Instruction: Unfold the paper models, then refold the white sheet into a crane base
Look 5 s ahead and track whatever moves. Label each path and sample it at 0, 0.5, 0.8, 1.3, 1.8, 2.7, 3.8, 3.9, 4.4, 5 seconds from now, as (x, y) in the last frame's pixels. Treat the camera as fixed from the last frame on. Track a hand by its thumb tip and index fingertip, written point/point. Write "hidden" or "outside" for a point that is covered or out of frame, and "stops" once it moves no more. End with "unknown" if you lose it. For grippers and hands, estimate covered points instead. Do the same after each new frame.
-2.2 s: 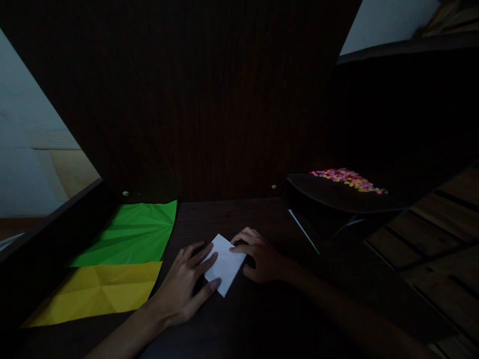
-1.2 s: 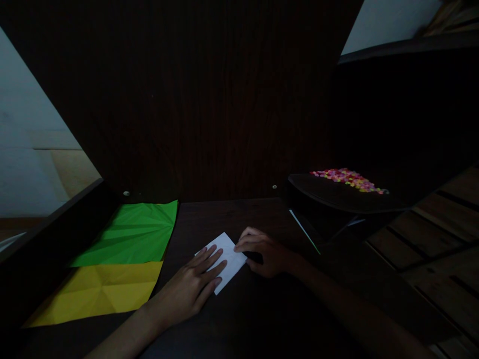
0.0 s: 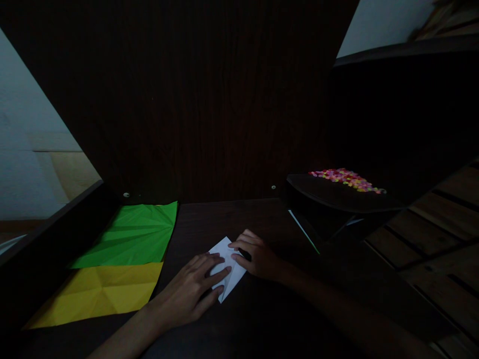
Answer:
left hand: (217, 289)/(235, 271) (216, 291)/(233, 275) (219, 287)/(234, 273) (221, 296)/(234, 272) (219, 299)/(233, 270) (206, 275)/(225, 265) (210, 278)/(229, 270) (210, 277)/(228, 268) (207, 269)/(223, 261) (208, 267)/(222, 259)
right hand: (233, 257)/(227, 251) (233, 256)/(229, 256) (233, 257)/(230, 257) (235, 256)/(233, 257) (237, 250)/(234, 250) (235, 263)/(236, 264) (234, 264)/(233, 263) (234, 263)/(235, 263) (235, 256)/(237, 256) (235, 254)/(232, 252)

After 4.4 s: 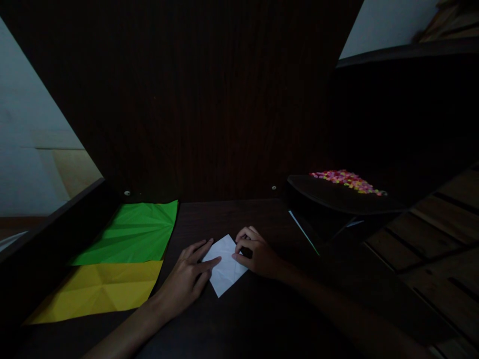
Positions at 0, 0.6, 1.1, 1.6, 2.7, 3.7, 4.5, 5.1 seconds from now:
left hand: (206, 268)/(223, 260) (207, 266)/(222, 259) (208, 266)/(222, 258) (210, 266)/(221, 258) (210, 269)/(222, 259) (221, 287)/(230, 261) (219, 288)/(233, 263) (218, 280)/(225, 252)
right hand: (235, 256)/(237, 256) (235, 253)/(232, 252) (236, 252)/(234, 253) (238, 252)/(235, 252) (237, 253)/(233, 259) (225, 273)/(222, 257) (229, 288)/(232, 258) (230, 271)/(230, 241)

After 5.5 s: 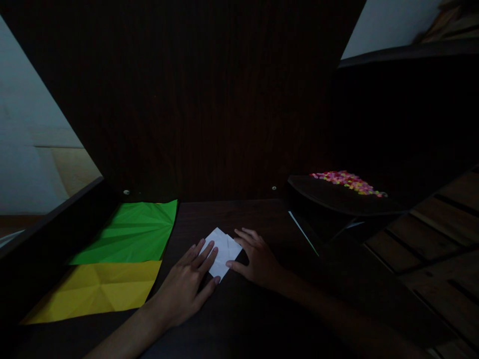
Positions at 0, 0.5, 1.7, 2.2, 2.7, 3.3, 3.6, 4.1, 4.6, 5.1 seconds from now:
white origami paper: (221, 252) (221, 253) (221, 258) (222, 263) (228, 264) (227, 258) (227, 259) stops
left hand: (216, 280)/(221, 250) (217, 285)/(223, 250) (196, 272)/(220, 254) (223, 273)/(220, 283) (221, 267)/(224, 265) (210, 255)/(209, 250) (205, 256)/(206, 240) (215, 282)/(230, 271) (216, 283)/(230, 274) (214, 274)/(222, 264)
right hand: (228, 265)/(231, 242) (238, 256)/(228, 236) (232, 257)/(229, 239) (232, 261)/(231, 239) (232, 257)/(232, 242) (233, 252)/(234, 241) (233, 255)/(234, 239) (234, 257)/(231, 241) (235, 255)/(229, 246) (233, 257)/(228, 255)

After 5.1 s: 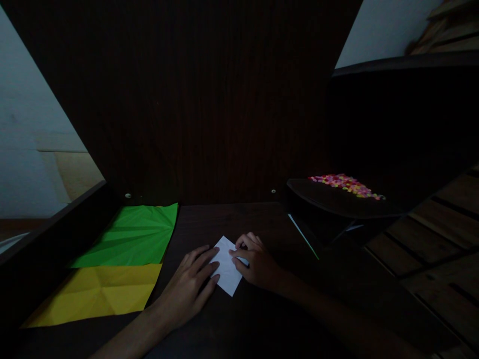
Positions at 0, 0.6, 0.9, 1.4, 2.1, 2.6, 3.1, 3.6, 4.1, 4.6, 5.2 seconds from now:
white origami paper: (228, 265) (228, 265) (227, 265) (228, 265) (230, 270) (228, 270) (231, 268) (235, 270) (233, 277) stops
left hand: (215, 277)/(222, 267) (209, 267)/(215, 251) (208, 267)/(215, 251) (208, 267)/(216, 251) (210, 272)/(222, 258) (209, 273)/(222, 266) (212, 276)/(224, 270) (218, 290)/(230, 287) (221, 295)/(229, 267) (221, 301)/(227, 258) (221, 303)/(227, 260)

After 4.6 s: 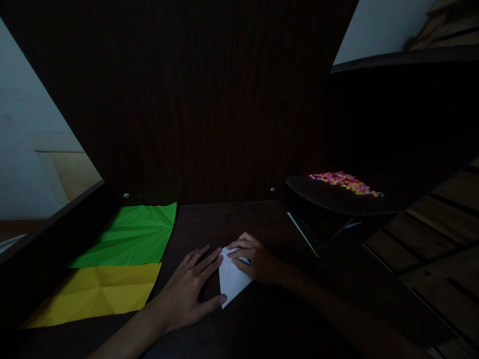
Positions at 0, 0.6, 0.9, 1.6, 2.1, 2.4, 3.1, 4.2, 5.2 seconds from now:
white origami paper: (232, 276) (232, 275) (230, 272) (225, 265) stops
left hand: (220, 299)/(226, 256) (221, 301)/(227, 259) (218, 289)/(227, 258) (217, 282)/(223, 255) (213, 277)/(225, 256) (214, 278)/(226, 256) (214, 280)/(226, 259) (215, 285)/(226, 262) (216, 287)/(227, 263)
right hand: (233, 261)/(225, 259) (235, 261)/(229, 260) (234, 267)/(227, 257) (242, 252)/(229, 254) (242, 267)/(225, 255) (238, 272)/(227, 258) (244, 268)/(225, 260) (233, 261)/(227, 240) (229, 260)/(226, 255)

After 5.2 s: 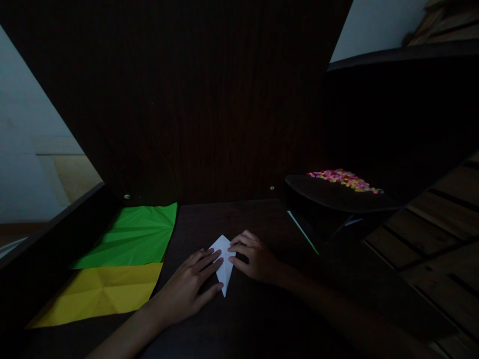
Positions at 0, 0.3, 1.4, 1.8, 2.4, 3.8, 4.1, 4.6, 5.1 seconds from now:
right hand: (230, 259)/(227, 254) (228, 266)/(227, 255) (228, 281)/(219, 253) (225, 282)/(220, 256) (229, 288)/(219, 264) (226, 288)/(218, 264) (226, 290)/(218, 263) (225, 291)/(217, 264) (224, 293)/(217, 262)

